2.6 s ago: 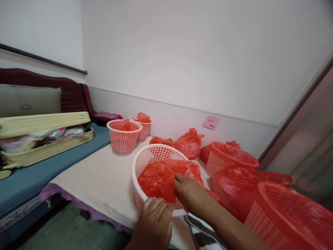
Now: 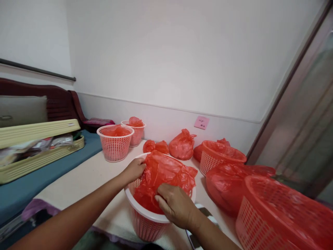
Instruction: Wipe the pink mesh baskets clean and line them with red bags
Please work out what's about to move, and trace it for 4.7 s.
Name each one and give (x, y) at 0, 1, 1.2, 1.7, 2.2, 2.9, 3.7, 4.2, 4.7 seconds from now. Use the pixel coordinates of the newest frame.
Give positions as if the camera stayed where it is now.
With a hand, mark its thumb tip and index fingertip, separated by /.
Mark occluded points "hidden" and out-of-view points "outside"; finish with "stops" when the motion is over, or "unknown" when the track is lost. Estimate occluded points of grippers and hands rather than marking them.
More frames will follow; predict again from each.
pale pink mesh basket: (155, 203) (157, 200) (156, 202) (158, 202) (157, 202) (158, 201) (162, 200) (162, 200) (159, 204)
left hand: (152, 164)/(150, 168) (137, 177)/(139, 180) (128, 172)/(126, 176) (133, 178)/(142, 175) (142, 179)/(139, 183) (147, 177)/(143, 184) (163, 183)/(162, 179) (163, 199)/(161, 195) (153, 195)/(144, 204)
right hand: (157, 197)/(161, 203) (161, 193)/(160, 196) (160, 193)/(160, 198) (159, 194)/(162, 202) (162, 194)/(157, 186) (160, 201)/(158, 190) (172, 198)/(171, 201) (180, 197)/(169, 192) (198, 178)/(193, 177)

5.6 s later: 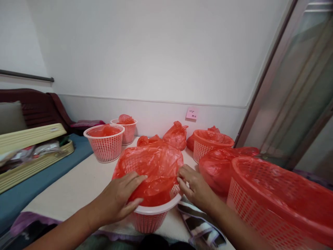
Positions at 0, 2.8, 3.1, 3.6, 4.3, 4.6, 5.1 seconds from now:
pale pink mesh basket: (148, 195) (134, 204) (136, 203) (134, 203) (135, 200) stops
red plastic bag: (149, 172) (140, 202) (140, 201) (137, 199) (138, 195) stops
left hand: (137, 198)/(144, 178) (157, 191)/(151, 191) (153, 187)/(146, 187) (140, 174)/(139, 177) (135, 150)/(133, 154) (141, 151)/(134, 155) (137, 146)/(131, 153)
right hand: (179, 176)/(181, 183) (177, 219)/(169, 219) (179, 214)/(173, 215) (180, 209)/(174, 214) (178, 202)/(171, 205) (180, 200)/(170, 199) (187, 200)/(177, 189)

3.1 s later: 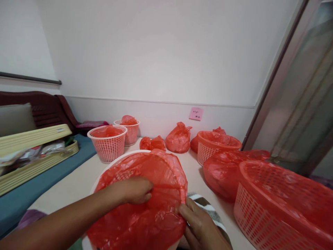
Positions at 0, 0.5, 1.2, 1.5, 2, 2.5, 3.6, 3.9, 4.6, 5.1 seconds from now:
pale pink mesh basket: (135, 207) (133, 207) (135, 203) (135, 203) (135, 203) (139, 201) (140, 202) (140, 202) (144, 200) (143, 201)
red plastic bag: (139, 205) (137, 203) (138, 199) (138, 198) (138, 199) (142, 197) (143, 195) (143, 195) (147, 194) (149, 194)
left hand: (154, 191)/(147, 190) (140, 177)/(140, 179) (136, 151)/(134, 155) (142, 153)/(135, 157) (139, 148)/(132, 154) (139, 148)/(134, 155) (138, 155)/(139, 153) (137, 151)/(138, 154) (136, 147)/(133, 150) (134, 148)/(132, 151)
right hand: (181, 221)/(174, 222) (182, 216)/(175, 221) (180, 208)/(172, 211) (181, 206)/(171, 204) (190, 206)/(179, 194) (174, 160)/(174, 156) (170, 159)/(169, 163) (170, 159)/(169, 163) (172, 160)/(171, 163) (168, 157)/(171, 164)

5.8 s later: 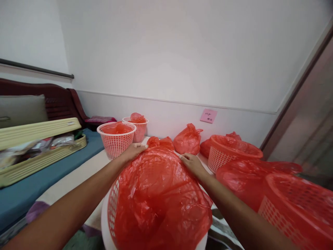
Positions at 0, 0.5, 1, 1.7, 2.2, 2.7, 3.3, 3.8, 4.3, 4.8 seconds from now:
pale pink mesh basket: (156, 206) (155, 207) (156, 206) (157, 207) (158, 207) (162, 207) (176, 200) stops
red plastic bag: (162, 199) (161, 200) (163, 200) (163, 200) (165, 202) (167, 201) (180, 192) (179, 194) (180, 195) (180, 196)
right hand: (180, 156)/(180, 162) (177, 156)/(180, 161) (173, 155)/(177, 159) (170, 152)/(173, 156) (174, 157)/(177, 162) (179, 161)/(182, 165) (195, 163)/(199, 168) stops

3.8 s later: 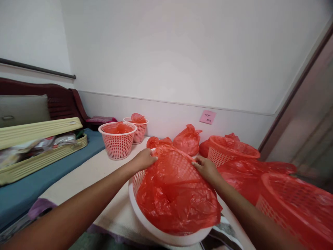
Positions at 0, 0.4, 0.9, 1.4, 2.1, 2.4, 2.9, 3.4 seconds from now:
left hand: (160, 156)/(157, 159) (160, 148)/(161, 152) (163, 154)/(164, 157) (148, 141)/(150, 144) (157, 143)/(153, 147) (157, 145)/(154, 148) (150, 148)/(150, 151) (143, 148)/(144, 150)

